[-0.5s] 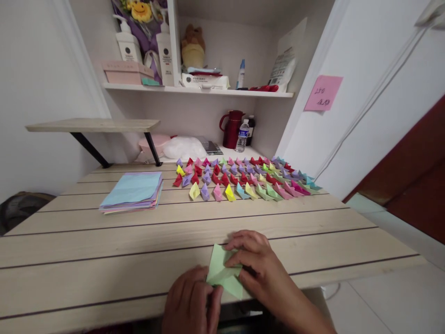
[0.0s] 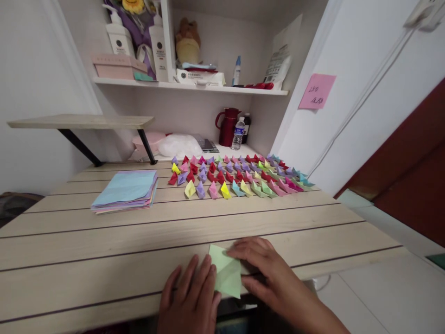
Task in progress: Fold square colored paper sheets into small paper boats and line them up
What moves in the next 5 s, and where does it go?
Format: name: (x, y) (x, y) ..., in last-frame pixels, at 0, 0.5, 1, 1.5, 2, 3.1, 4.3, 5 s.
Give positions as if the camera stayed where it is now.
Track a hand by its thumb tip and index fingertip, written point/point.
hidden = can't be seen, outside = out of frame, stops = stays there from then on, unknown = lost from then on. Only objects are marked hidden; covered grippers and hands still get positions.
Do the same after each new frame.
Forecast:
light green origami paper: (226, 271) (223, 272) (225, 267) (223, 267) (228, 265) (221, 288) (232, 266) (230, 254)
left hand: (209, 288)/(216, 269) (211, 291)/(205, 258) (207, 291)/(220, 267) (217, 304)/(209, 284) (210, 294)/(229, 267) (207, 309)/(212, 284) (209, 249)/(216, 237) (188, 278)/(190, 261)
right hand: (242, 275)/(226, 255) (227, 261)/(228, 255) (227, 253)/(229, 252) (228, 255)/(220, 234) (251, 247)/(241, 224) (238, 298)/(227, 299) (251, 283)/(229, 259) (261, 280)/(231, 248)

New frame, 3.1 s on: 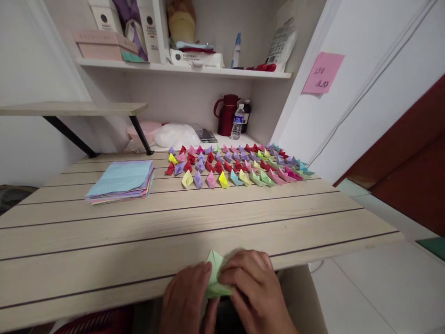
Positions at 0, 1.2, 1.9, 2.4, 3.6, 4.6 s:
light green origami paper: (216, 275) (228, 253) (226, 242) (226, 241) (225, 240) (231, 257)
left hand: (203, 294)/(208, 271) (205, 238)/(213, 225) (184, 266)/(186, 249) (183, 268)/(186, 250) unknown
right hand: (233, 283)/(222, 284) (247, 268)/(225, 246) (257, 266)/(227, 236) (257, 264)/(228, 236) (250, 260)/(229, 233) (244, 266)/(236, 259)

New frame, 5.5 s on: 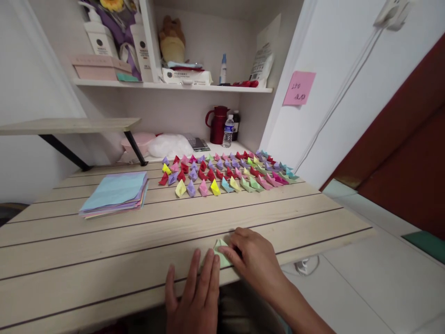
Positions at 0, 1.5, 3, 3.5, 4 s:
light green origami paper: (222, 254) (220, 255) (231, 291) (222, 272) (225, 299)
left hand: (208, 283)/(221, 261) (200, 290)/(225, 261) (213, 294)/(221, 299) unknown
right hand: (221, 245)/(232, 256) (237, 257)/(223, 238) (238, 285)/(236, 291) (229, 271)/(228, 280) (225, 274)/(228, 291)

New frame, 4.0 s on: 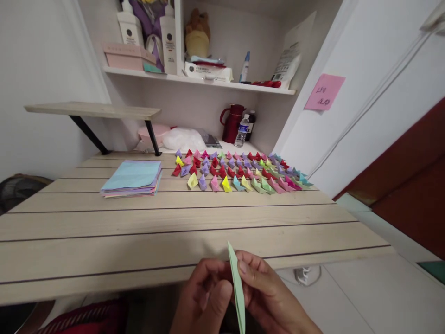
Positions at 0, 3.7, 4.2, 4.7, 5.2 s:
light green origami paper: (237, 286) (229, 276) (231, 263) (226, 259) (224, 260)
left hand: (232, 282)/(233, 276) (219, 275)/(226, 274) (222, 270)/(224, 261) (209, 263)/(219, 256) (205, 265)/(222, 229)
right hand: (238, 263)/(239, 279) (237, 277)/(224, 259) (240, 259)/(231, 259) (243, 261)/(238, 267) (240, 257)/(232, 263)

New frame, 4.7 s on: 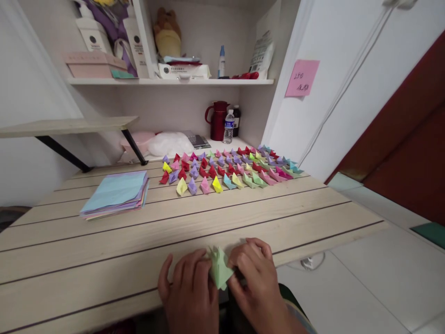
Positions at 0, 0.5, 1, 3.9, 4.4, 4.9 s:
light green origami paper: (220, 268) (218, 270) (220, 271) (230, 261) (225, 260) (221, 252)
left hand: (203, 276)/(213, 267) (200, 278)/(213, 237) (204, 272)/(208, 258) (218, 271)/(222, 267) unknown
right hand: (238, 267)/(233, 276) (235, 264)/(227, 272) (233, 266)/(227, 269) (233, 267)/(225, 261) (235, 261)/(222, 251) (231, 256)/(222, 243)

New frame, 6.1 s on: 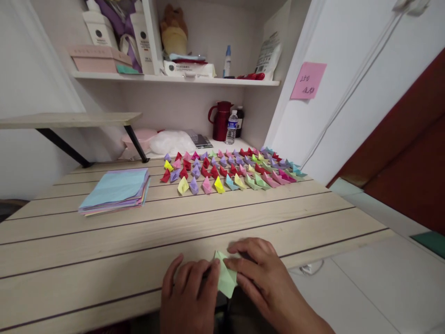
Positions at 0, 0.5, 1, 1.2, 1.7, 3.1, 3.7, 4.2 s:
light green origami paper: (225, 275) (226, 274) (228, 273) (228, 273) (227, 276) (230, 273) (229, 270) (244, 301)
left hand: (207, 281)/(221, 264) (203, 276)/(221, 261) (215, 287)/(225, 274) (211, 287)/(223, 271) (219, 290)/(223, 274) (213, 276)/(225, 257) (214, 283)/(227, 262) (223, 309)/(215, 281)
right hand: (239, 269)/(224, 265) (240, 293)/(228, 277) (244, 293)/(232, 274) (248, 292)/(232, 272) (239, 295)/(226, 269) (233, 255)/(223, 252) (246, 294)/(230, 265) (248, 298)/(242, 302)

